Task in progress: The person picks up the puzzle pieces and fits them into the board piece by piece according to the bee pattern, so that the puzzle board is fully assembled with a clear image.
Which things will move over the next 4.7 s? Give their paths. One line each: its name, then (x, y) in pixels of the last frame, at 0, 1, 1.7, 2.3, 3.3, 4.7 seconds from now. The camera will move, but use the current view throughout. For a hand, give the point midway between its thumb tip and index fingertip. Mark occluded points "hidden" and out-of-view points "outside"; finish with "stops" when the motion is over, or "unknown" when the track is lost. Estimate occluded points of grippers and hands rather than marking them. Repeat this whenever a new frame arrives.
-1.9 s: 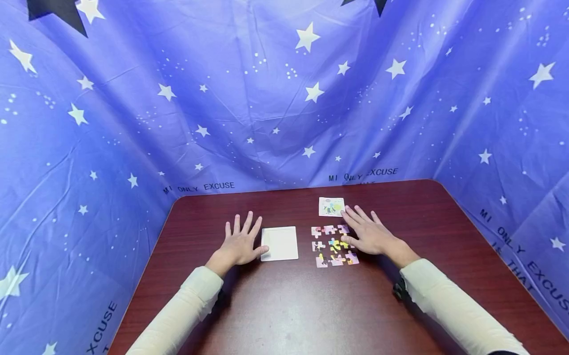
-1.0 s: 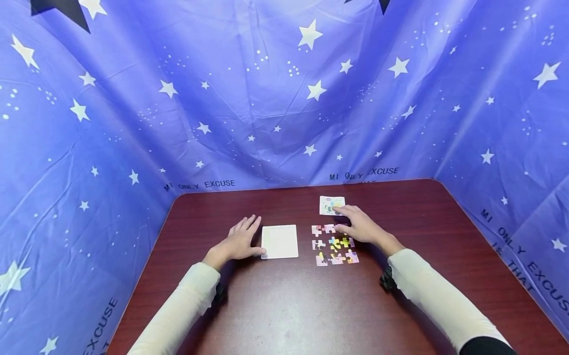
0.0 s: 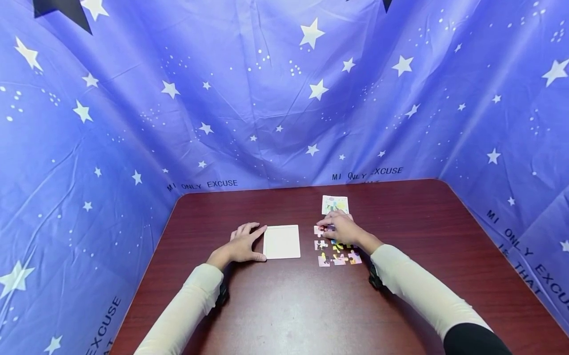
pink corner puzzle piece with red spot: (318, 231) (306, 227) (285, 229) (273, 232) stops
right hand: (323, 231) (311, 229) (290, 229) (278, 232) (276, 234) (314, 225)

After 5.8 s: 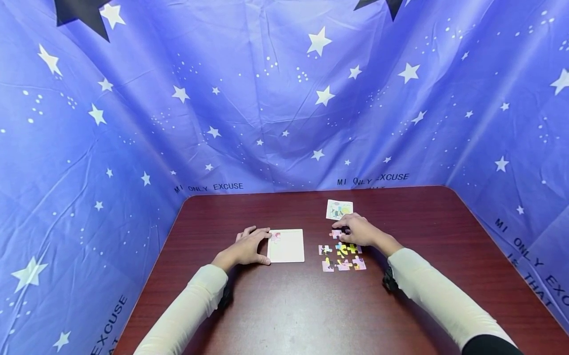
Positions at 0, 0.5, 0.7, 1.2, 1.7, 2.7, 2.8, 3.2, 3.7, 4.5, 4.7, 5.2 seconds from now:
pink edge puzzle piece: (337, 234) (336, 234) (336, 234) (336, 233) (326, 232) (296, 234) (294, 234) (288, 235) stops
right hand: (340, 233) (340, 234) (340, 235) (339, 234) (330, 233) (301, 234) (298, 235) (290, 237) (287, 237) (287, 238) (287, 237) (297, 233)

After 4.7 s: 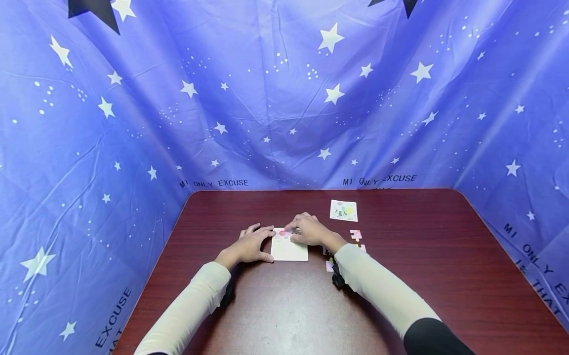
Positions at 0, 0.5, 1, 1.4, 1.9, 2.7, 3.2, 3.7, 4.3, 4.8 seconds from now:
pink corner puzzle piece: (357, 235) (357, 235) hidden hidden hidden (356, 234) (356, 235) (355, 233) (347, 231) (331, 231)
right hand: (292, 235) (302, 232) (316, 229) (328, 229) (342, 230) (359, 235) (360, 235) (359, 234) (350, 231) (333, 231)

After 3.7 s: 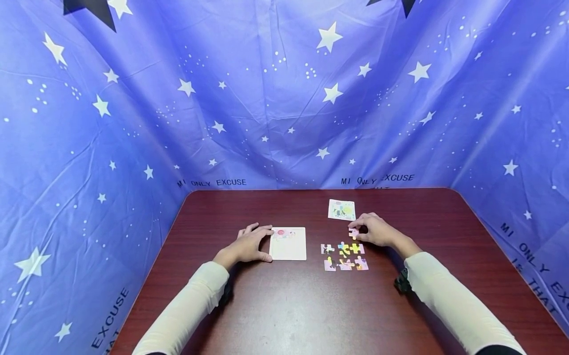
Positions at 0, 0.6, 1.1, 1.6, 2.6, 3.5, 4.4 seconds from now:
pink corner puzzle piece: (353, 233) (345, 231) (329, 230) (315, 231) (299, 233) stops
right hand: (357, 233) (348, 230) (331, 230) (318, 231) (299, 235) (299, 235) (304, 234)

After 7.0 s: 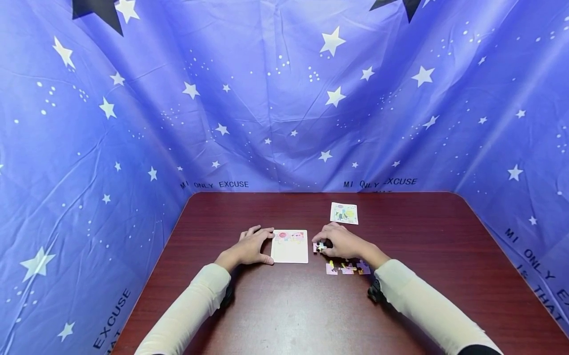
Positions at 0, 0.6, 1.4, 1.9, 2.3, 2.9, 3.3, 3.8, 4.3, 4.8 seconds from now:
pale edge puzzle piece with dark green spot: (319, 247) (301, 246) (284, 246) stops
right hand: (322, 248) (303, 246) (286, 247) (284, 248) (283, 248) (283, 248) (282, 246) (285, 246) (300, 241) (320, 241)

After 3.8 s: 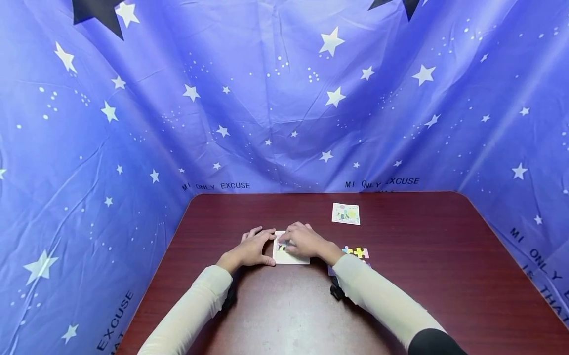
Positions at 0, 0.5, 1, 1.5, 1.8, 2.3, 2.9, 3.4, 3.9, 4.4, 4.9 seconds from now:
yellow and blue bee puzzle piece: hidden hidden (347, 255) (347, 255) (347, 255) (348, 253) (346, 252) (336, 248) (323, 247) (305, 248) (295, 247)
right hand: (286, 247) (302, 242) (321, 241) (341, 246) (349, 250) (352, 254) (352, 253) (342, 248) (327, 247) (311, 248) (299, 247)

